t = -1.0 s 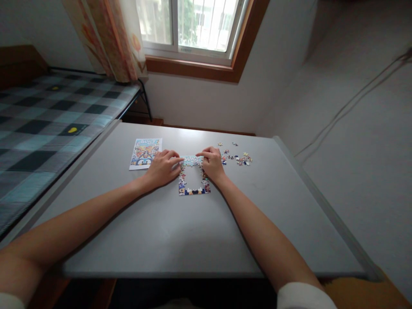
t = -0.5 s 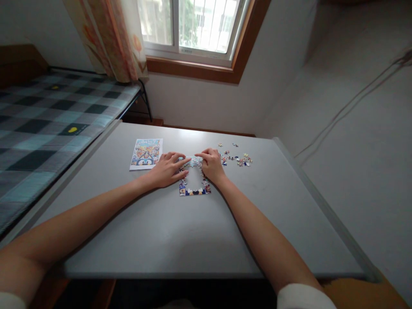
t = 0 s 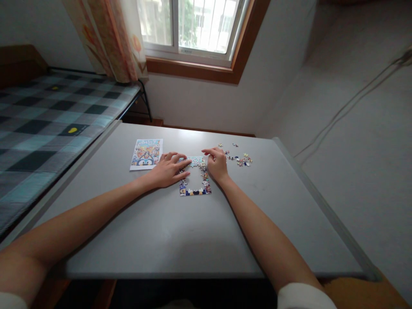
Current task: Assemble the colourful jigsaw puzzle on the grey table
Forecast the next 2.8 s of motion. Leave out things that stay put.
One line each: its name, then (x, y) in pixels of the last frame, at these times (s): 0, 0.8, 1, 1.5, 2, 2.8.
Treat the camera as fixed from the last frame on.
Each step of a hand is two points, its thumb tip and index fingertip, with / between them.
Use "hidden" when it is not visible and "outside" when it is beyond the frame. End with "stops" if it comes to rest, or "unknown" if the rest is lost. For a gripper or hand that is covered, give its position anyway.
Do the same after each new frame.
partly assembled jigsaw puzzle: (195, 175) (194, 172) (193, 172) (192, 171) (190, 169) (191, 167)
right hand: (211, 156)/(201, 153) (208, 158)/(197, 155) (205, 160)/(193, 157) (206, 159)/(196, 156) stops

